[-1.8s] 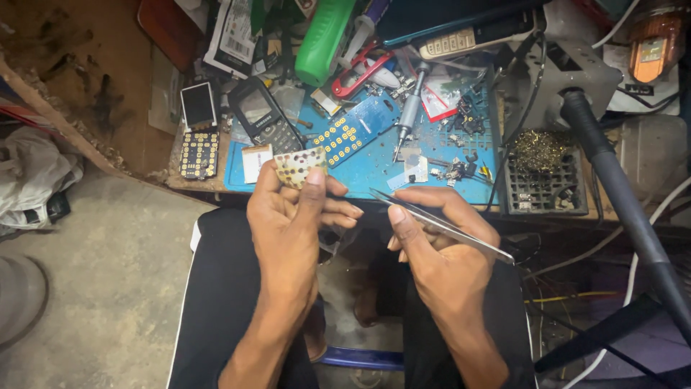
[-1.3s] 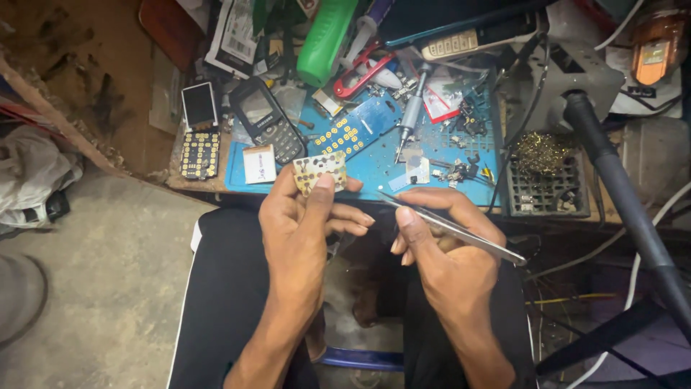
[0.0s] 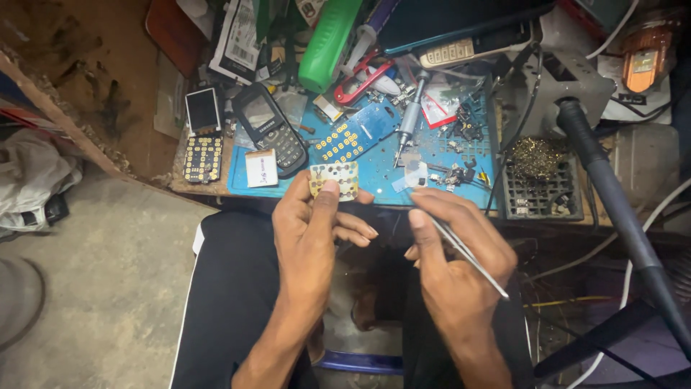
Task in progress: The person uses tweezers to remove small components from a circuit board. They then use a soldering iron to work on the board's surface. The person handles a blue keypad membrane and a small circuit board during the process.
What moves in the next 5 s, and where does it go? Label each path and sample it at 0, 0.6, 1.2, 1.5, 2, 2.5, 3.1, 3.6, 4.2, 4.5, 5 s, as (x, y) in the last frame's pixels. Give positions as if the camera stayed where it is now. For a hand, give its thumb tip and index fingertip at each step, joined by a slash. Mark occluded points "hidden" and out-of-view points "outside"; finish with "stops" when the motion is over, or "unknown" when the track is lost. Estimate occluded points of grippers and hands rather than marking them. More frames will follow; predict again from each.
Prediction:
metal tweezers: (459, 246) (479, 253) (442, 233) (453, 221) (431, 216) (431, 215) (419, 217) (459, 218) (437, 210) (416, 214) (411, 205)
small clear plastic parts packet: (411, 176) (430, 165) (434, 166) (441, 164) stops
right hand: (417, 212)/(417, 197) (435, 209)/(438, 192) (425, 224)/(435, 205) (442, 212)/(446, 198) (417, 215)/(422, 200) (418, 215)/(421, 202) (407, 221)/(411, 207) (446, 211)/(449, 198) (422, 207)/(427, 194) (402, 217)/(406, 202) (401, 210)/(404, 195)

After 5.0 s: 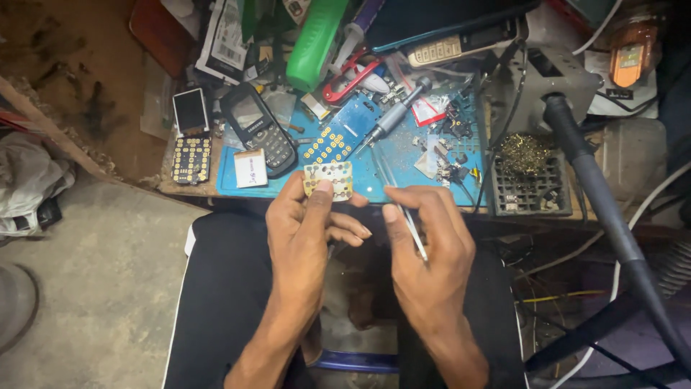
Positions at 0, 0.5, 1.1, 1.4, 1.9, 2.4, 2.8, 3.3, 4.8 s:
keypad dome sheet with metal dots: (328, 180) (326, 182) (326, 180) (327, 180) (327, 179) (329, 179) (332, 180) (331, 182) (356, 192)
metal tweezers: (399, 203) (429, 202) (426, 205) (450, 210) (430, 224) (433, 247) (428, 253) (451, 251) (444, 243)
left hand: (323, 178)/(343, 180) (321, 179)/(341, 181) (321, 179)/(341, 181) (320, 180)/(340, 180) (322, 177)/(340, 179) (327, 180)/(343, 180) (329, 184)/(345, 185) (328, 184)/(344, 187) (362, 196)/(371, 200)
right hand: (389, 208)/(392, 193) (414, 193)/(418, 183) (413, 200)/(417, 188) (437, 201)/(441, 191) (416, 220)/(421, 207) (407, 224)/(420, 210) (402, 227)/(413, 218) (437, 216)/(432, 187) (401, 224)/(411, 212)

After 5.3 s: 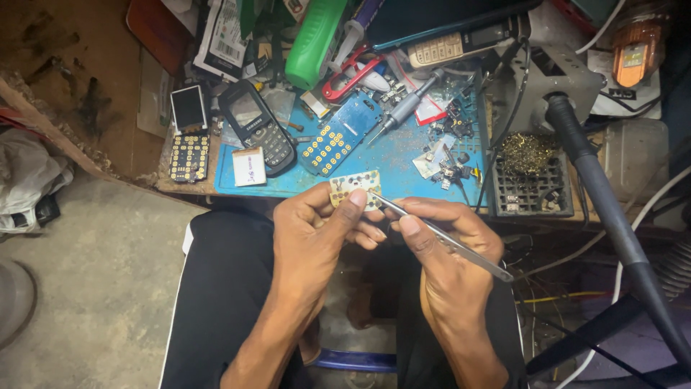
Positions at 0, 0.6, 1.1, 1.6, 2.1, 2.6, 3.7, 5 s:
keypad dome sheet with metal dots: (355, 191) (340, 182) (328, 178) (341, 181) (341, 181) (341, 180) (340, 179) (346, 180)
metal tweezers: (442, 236) (452, 232) (437, 241) (459, 240) (440, 237) (437, 239) (443, 237) (438, 240)
left hand: (359, 195)/(370, 199) (343, 186)/(355, 187) (331, 180)/(341, 177) (345, 184)/(355, 185) (346, 181)/(355, 188) (344, 180)/(357, 184) (344, 181)/(355, 186) (347, 181)/(362, 187)
right hand: (405, 223)/(411, 206) (418, 216)/(421, 205) (395, 219)/(403, 205) (420, 213)/(428, 202) (403, 212)/(407, 205) (395, 216)/(403, 207) (402, 214)/(408, 204) (399, 222)/(407, 209)

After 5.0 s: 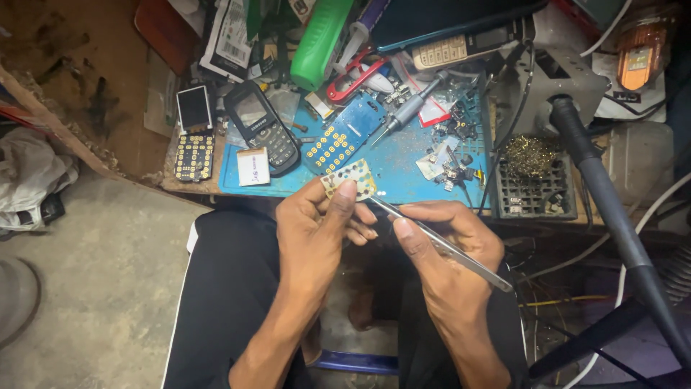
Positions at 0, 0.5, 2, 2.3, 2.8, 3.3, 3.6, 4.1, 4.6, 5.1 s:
keypad dome sheet with metal dots: (349, 182) (349, 183) (389, 196) (394, 201) (403, 197) (412, 196) (400, 197) (352, 131) (350, 129) (356, 132)
metal tweezers: (441, 242) (439, 240) (469, 239) (467, 238) (485, 243) (490, 239) (477, 241) (482, 248) (455, 254) (454, 256)
left hand: (349, 183)/(364, 189) (351, 183)/(364, 193) (384, 208)/(393, 238) (395, 217)/(410, 201) (412, 246)/(413, 186) (396, 232)/(367, 166) (382, 234)/(367, 176) (388, 238)/(335, 131) (389, 236)/(330, 128) (392, 236)/(339, 131)
right hand: (401, 224)/(409, 212) (400, 224)/(406, 212) (422, 210)/(436, 191) (415, 215)/(438, 192) (423, 218)/(457, 192) (433, 216)/(465, 191) (419, 217)/(448, 195) (451, 231)/(450, 209) (420, 257)/(423, 238) (419, 260)/(423, 241)

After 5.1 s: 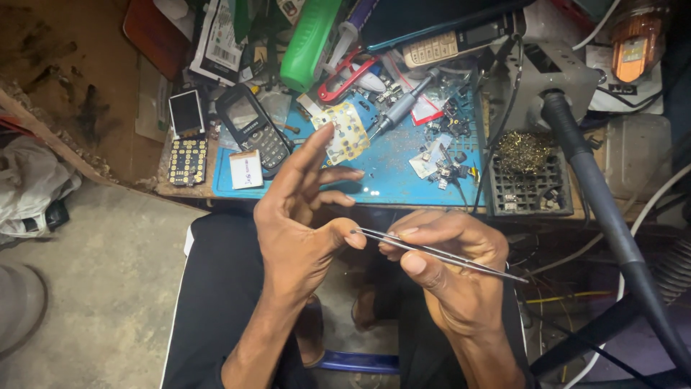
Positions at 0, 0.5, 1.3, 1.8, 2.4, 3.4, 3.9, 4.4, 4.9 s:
keypad dome sheet with metal dots: (341, 132) (346, 134) (345, 138) (343, 173) (337, 171) (368, 200) (349, 189) stops
metal tweezers: (442, 255) (442, 254) (446, 246) (434, 237) (463, 242) (445, 243) (435, 242) (438, 237) (437, 236)
left hand: (379, 236)/(325, 132) (377, 239)/(329, 133) (374, 239)/(332, 137) (325, 183)/(329, 164) (326, 182)/(327, 177) (361, 202)/(368, 190) (343, 188)/(347, 185) stops
right hand: (406, 260)/(411, 240) (407, 260)/(412, 240) (415, 244)/(418, 228) (395, 216)/(405, 203) (417, 206)/(422, 203) (406, 215)/(408, 195) (395, 217)/(402, 209) stops

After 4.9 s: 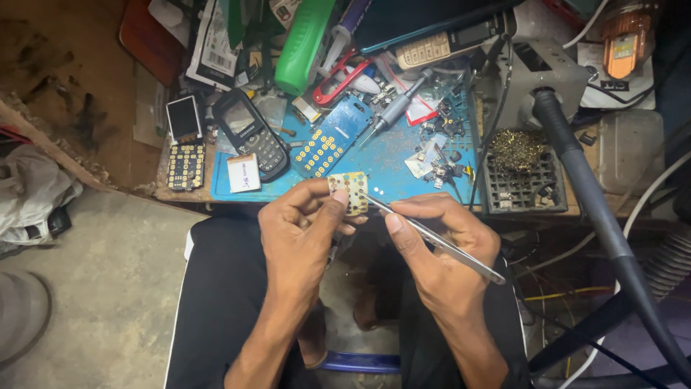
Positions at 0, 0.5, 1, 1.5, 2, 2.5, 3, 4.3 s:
left hand: (343, 192)/(350, 187) (343, 192)/(350, 185) (344, 194)/(351, 188) (353, 201)/(352, 192) (350, 207)/(355, 199) (350, 201)/(354, 198) stops

